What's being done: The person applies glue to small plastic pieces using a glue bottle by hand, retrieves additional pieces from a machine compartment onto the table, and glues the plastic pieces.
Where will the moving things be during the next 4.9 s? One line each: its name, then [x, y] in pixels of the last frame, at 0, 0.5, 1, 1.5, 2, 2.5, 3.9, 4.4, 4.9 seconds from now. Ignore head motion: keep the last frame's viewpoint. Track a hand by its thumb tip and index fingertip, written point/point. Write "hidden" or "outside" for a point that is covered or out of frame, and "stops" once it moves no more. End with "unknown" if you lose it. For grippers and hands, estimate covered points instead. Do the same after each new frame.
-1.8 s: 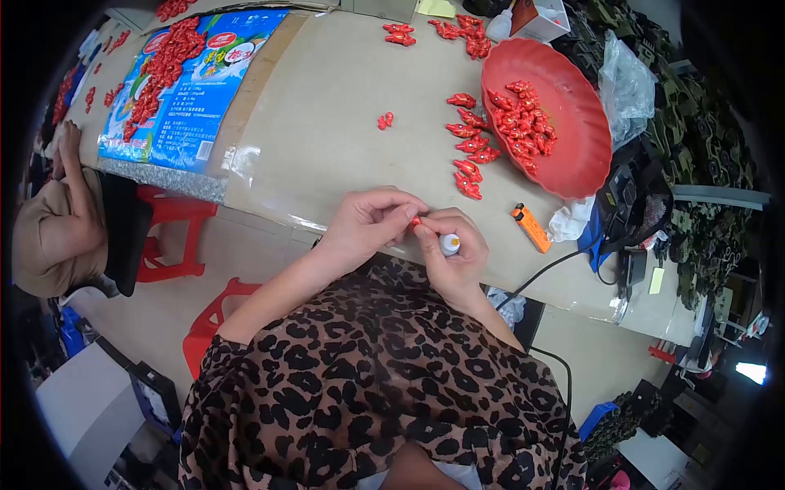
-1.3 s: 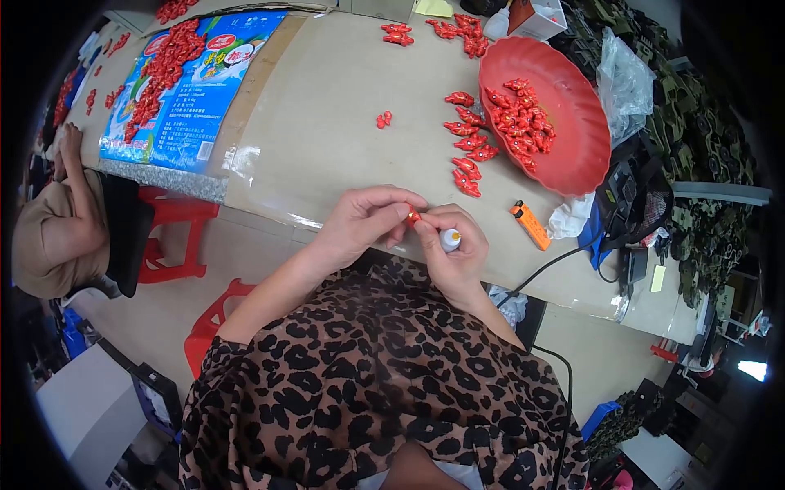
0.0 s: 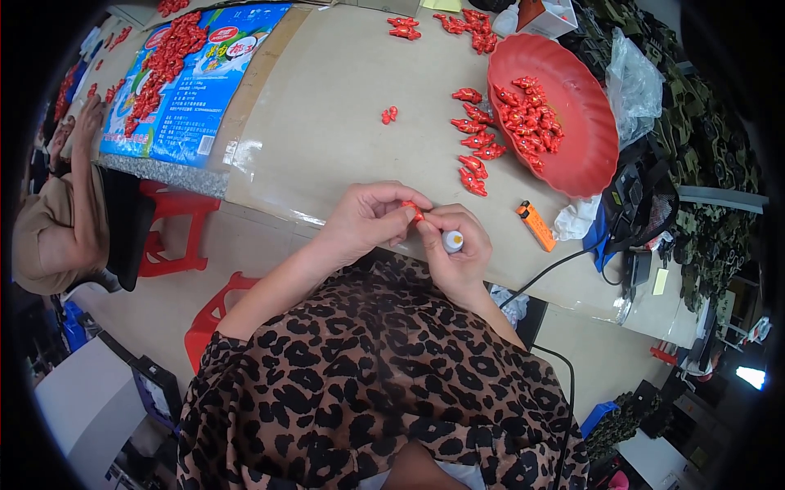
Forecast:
white glue bottle with yellow nozzle: [453, 240] [455, 236] [454, 235] [464, 225] [467, 222] [465, 221] [471, 227] [464, 208] [462, 204]
left hand: [411, 218]/[426, 212] [414, 217]/[432, 208] [416, 217]/[431, 204] [418, 200]/[433, 197] [419, 202]/[434, 201] [417, 202]/[434, 195] [417, 216]/[435, 204] stops
right hand: [421, 226]/[429, 224] [424, 222]/[430, 219] [426, 221]/[429, 219] [432, 216]/[433, 210] [436, 211]/[435, 210] [433, 212]/[433, 210] [438, 227]/[440, 219] [433, 212]/[437, 212] [431, 214]/[435, 211]

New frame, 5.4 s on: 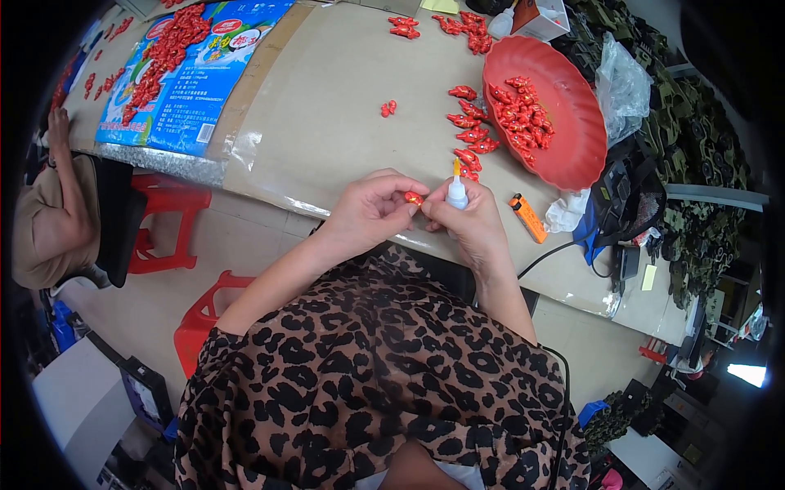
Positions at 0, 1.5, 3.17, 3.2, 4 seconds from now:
white glue bottle with yellow nozzle: [456, 194] [457, 188] [478, 211] [479, 211] [485, 190]
red plastic toy piece with gold markings: [413, 198] [413, 187] [456, 166] stops
left hand: [416, 210]/[427, 195] [416, 194]/[426, 187] outside outside [372, 81]/[390, 83]
right hand: [429, 206]/[433, 202] [429, 191]/[429, 194] [490, 210]/[480, 190] [493, 208]/[480, 190] [494, 196]/[488, 176]

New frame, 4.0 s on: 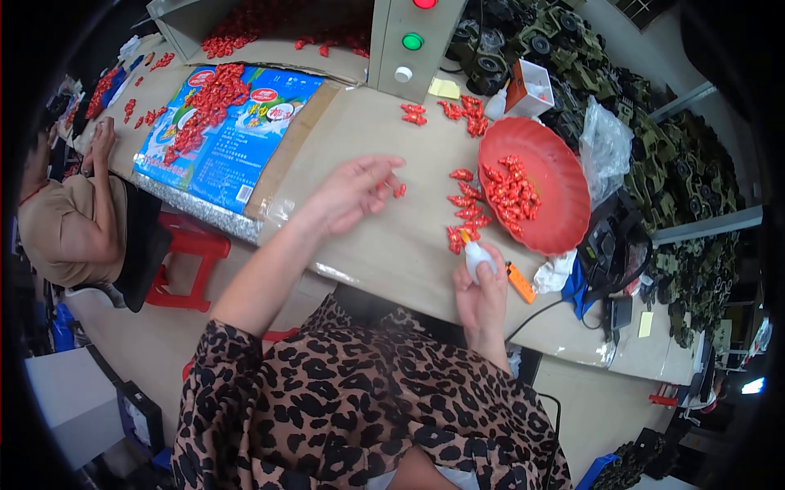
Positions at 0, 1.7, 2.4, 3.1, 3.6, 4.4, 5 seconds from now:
white glue bottle with yellow nozzle: [478, 260] [460, 272] [461, 271] [461, 270] [460, 271] [475, 259] [474, 258]
left hand: [387, 166]/[401, 167] [420, 248]/[402, 239] [420, 248]/[402, 239] [419, 249]/[402, 239] [420, 248]/[402, 239] [414, 248]/[409, 232] [396, 236]/[412, 240]
right hand: [485, 264]/[481, 247] [449, 277]/[470, 262] [453, 275]/[470, 262] [449, 273]/[471, 259] [449, 274]/[471, 262] [481, 260]/[481, 248] [483, 256]/[477, 247]

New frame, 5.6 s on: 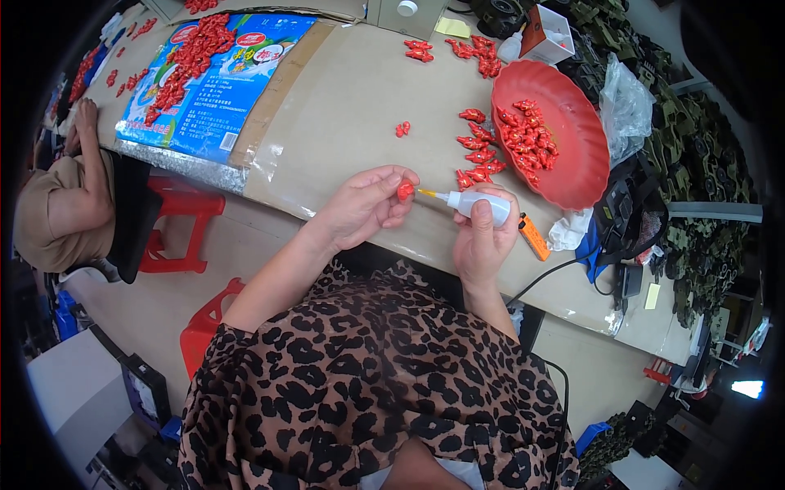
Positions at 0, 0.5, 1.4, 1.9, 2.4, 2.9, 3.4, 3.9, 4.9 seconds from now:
white glue bottle with yellow nozzle: [478, 206] [478, 206] [468, 217] [467, 219] [475, 203] stops
right hand: [485, 202]/[485, 194] [482, 203]/[483, 194] [454, 217]/[475, 206] [451, 217]/[474, 205] [483, 199]/[482, 190] stops

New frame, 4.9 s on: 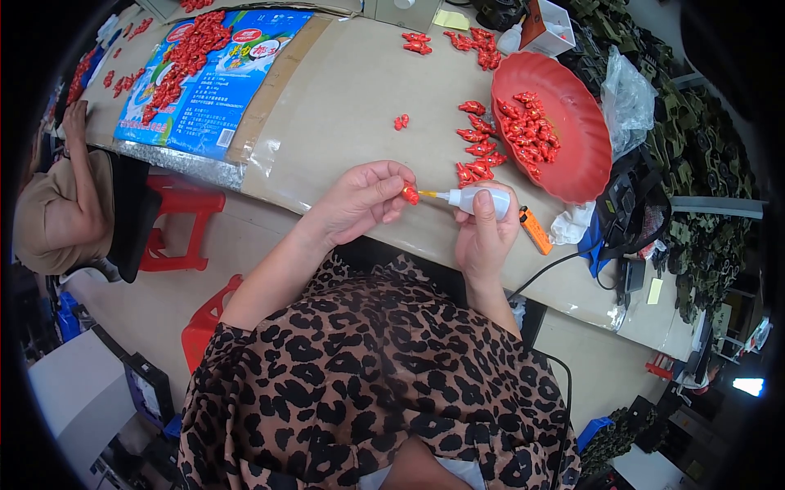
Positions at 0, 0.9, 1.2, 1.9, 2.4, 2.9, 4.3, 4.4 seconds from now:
white glue bottle with yellow nozzle: [480, 201] [482, 203] [481, 204] [480, 205] [490, 191] [451, 121] [463, 211] [463, 212]
tiny red plastic part: [405, 120] [405, 120] [405, 120] [405, 120] [405, 120] [405, 120] [425, 199] [424, 200]
right hand: [485, 194]/[484, 187] [487, 198]/[487, 192] [487, 199]/[487, 192] [486, 200]/[487, 194] [486, 192]/[492, 176] [433, 126]/[443, 118] [435, 206]/[434, 200] [433, 206]/[432, 203]

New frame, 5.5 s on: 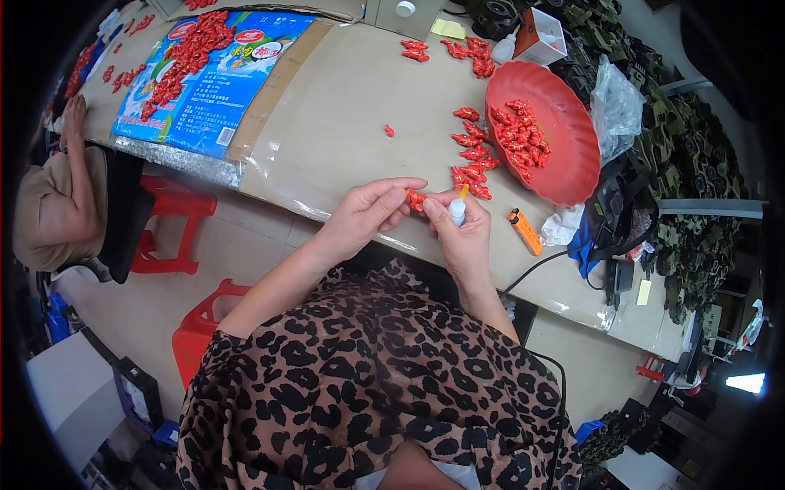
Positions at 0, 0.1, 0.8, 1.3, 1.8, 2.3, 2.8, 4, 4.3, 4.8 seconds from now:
white glue bottle with yellow nozzle: [456, 212] [457, 212] [452, 217] [449, 221] [449, 223] [446, 226] [446, 227] [445, 229] [451, 220] [452, 218]
left hand: [405, 195]/[423, 188] [407, 200]/[425, 188] [411, 206]/[427, 195] [413, 206]/[425, 196] [410, 207]/[425, 196] [409, 206]/[422, 201] [403, 206]/[419, 203] [404, 209]/[421, 205] [411, 207]/[426, 197] [414, 203]/[427, 199]
right hand: [430, 206]/[429, 203] [431, 204]/[429, 203] [425, 207]/[423, 208] [422, 211]/[423, 212] [421, 213]/[422, 214] [420, 217]/[421, 213] [419, 218]/[420, 214] [416, 221]/[422, 214] [424, 211]/[423, 210] [427, 210]/[425, 208]

